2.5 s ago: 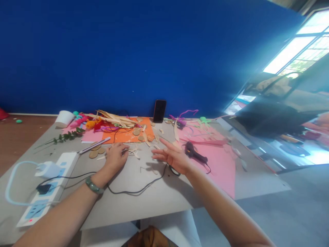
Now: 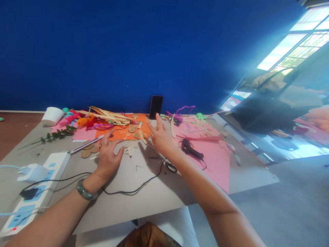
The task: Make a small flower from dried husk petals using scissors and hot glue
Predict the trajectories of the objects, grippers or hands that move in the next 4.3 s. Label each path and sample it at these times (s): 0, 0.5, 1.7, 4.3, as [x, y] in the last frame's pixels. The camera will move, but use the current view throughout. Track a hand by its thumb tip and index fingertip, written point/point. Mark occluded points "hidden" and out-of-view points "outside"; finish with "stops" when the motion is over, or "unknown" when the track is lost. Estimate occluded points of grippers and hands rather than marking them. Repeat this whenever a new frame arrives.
left hand: [123, 145]/[123, 142] [124, 147]/[126, 143] [126, 151]/[131, 150] [129, 151]/[126, 153]
right hand: [154, 137]/[147, 123] [140, 164]/[141, 164] [137, 151]/[139, 154] unknown

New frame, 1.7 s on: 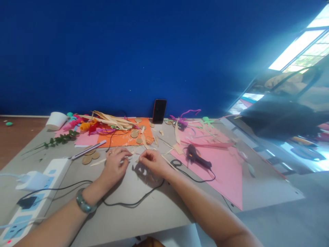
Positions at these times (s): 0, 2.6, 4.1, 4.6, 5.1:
pale dried husk petal piece: [131, 156] [130, 157] [133, 152] [133, 150] [135, 154]
left hand: [126, 158]/[132, 156] [130, 158]/[127, 159] [131, 155]/[130, 158] [132, 156]/[131, 155] [134, 158]/[133, 159]

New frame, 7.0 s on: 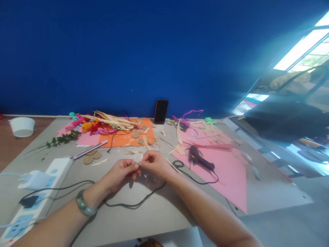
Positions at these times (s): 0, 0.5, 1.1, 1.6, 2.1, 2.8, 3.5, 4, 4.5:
pale dried husk petal piece: [140, 159] [139, 160] [139, 159] [139, 159] [116, 139] [126, 144] stops
left hand: [140, 166]/[140, 172] [140, 166]/[139, 170] [140, 164]/[138, 170] [139, 163]/[137, 167] [117, 146]/[118, 147] [125, 151]/[125, 153] stops
right hand: [138, 162]/[144, 163] [137, 162]/[143, 161] [138, 159]/[144, 159] [139, 157]/[145, 159] [164, 136]/[164, 139] [161, 154]/[161, 156] [163, 150]/[162, 152] [172, 155]/[172, 156] [170, 153]/[169, 155]

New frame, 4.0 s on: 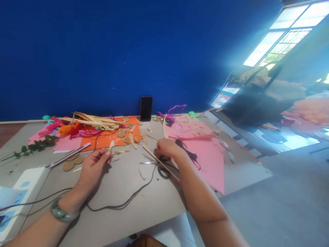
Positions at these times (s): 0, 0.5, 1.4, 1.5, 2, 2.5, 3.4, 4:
pale dried husk petal piece: [112, 145] [112, 145] [118, 153] [119, 154] [119, 154] [121, 156] [121, 156] [123, 156]
small dried husk petal: hidden [152, 149] [121, 153] [121, 153] [121, 154] [122, 156] stops
left hand: [111, 152]/[110, 155] [111, 152]/[111, 155] [120, 157]/[118, 161] [120, 157]/[118, 162] [120, 157]/[118, 161] [120, 159]/[120, 162] [121, 159]/[121, 164] [123, 163]/[123, 166]
right hand: [158, 150]/[158, 151] [156, 148]/[155, 150] [120, 156]/[123, 159] [119, 157]/[122, 160] [121, 156]/[123, 159] [120, 157]/[124, 160] [120, 159]/[124, 161] [120, 162]/[126, 159]

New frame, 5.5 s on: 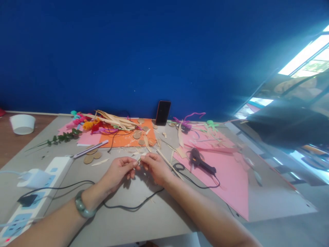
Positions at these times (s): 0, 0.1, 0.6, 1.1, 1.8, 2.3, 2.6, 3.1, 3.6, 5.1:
black hot glue gun: [200, 162] [200, 162] [200, 162] [200, 162] [200, 162] [200, 162] [199, 159] [190, 150] [155, 156] [148, 162]
left hand: [139, 162]/[138, 166] [139, 163]/[138, 166] [139, 162]/[137, 165] [139, 162]/[137, 164] [136, 159]/[134, 160] stops
right hand: [141, 156]/[144, 163] [141, 156]/[143, 163] [141, 156]/[143, 164] [141, 156]/[143, 164] [187, 159]/[184, 160] [211, 158]/[202, 149] [198, 165]/[202, 162] [188, 155]/[189, 148] [152, 165]/[151, 168] [147, 169]/[144, 166]

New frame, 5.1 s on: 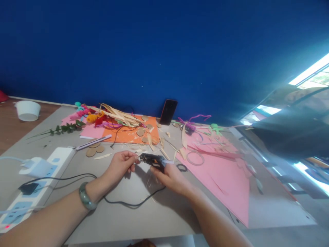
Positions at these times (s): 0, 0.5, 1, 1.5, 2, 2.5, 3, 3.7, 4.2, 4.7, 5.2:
black hot glue gun: [153, 161] [153, 161] [152, 161] [153, 161] [154, 159] [153, 161] [153, 160] [156, 157] [161, 160] [167, 161] hidden
right hand: [151, 167]/[148, 164] [151, 168]/[148, 165] [151, 167]/[149, 163] [152, 166]/[149, 164] [152, 166]/[148, 161] [151, 167]/[148, 163] [151, 166]/[148, 162] [154, 163]/[153, 164] [170, 167]/[167, 156] [140, 161]/[140, 158] [144, 161]/[144, 162]

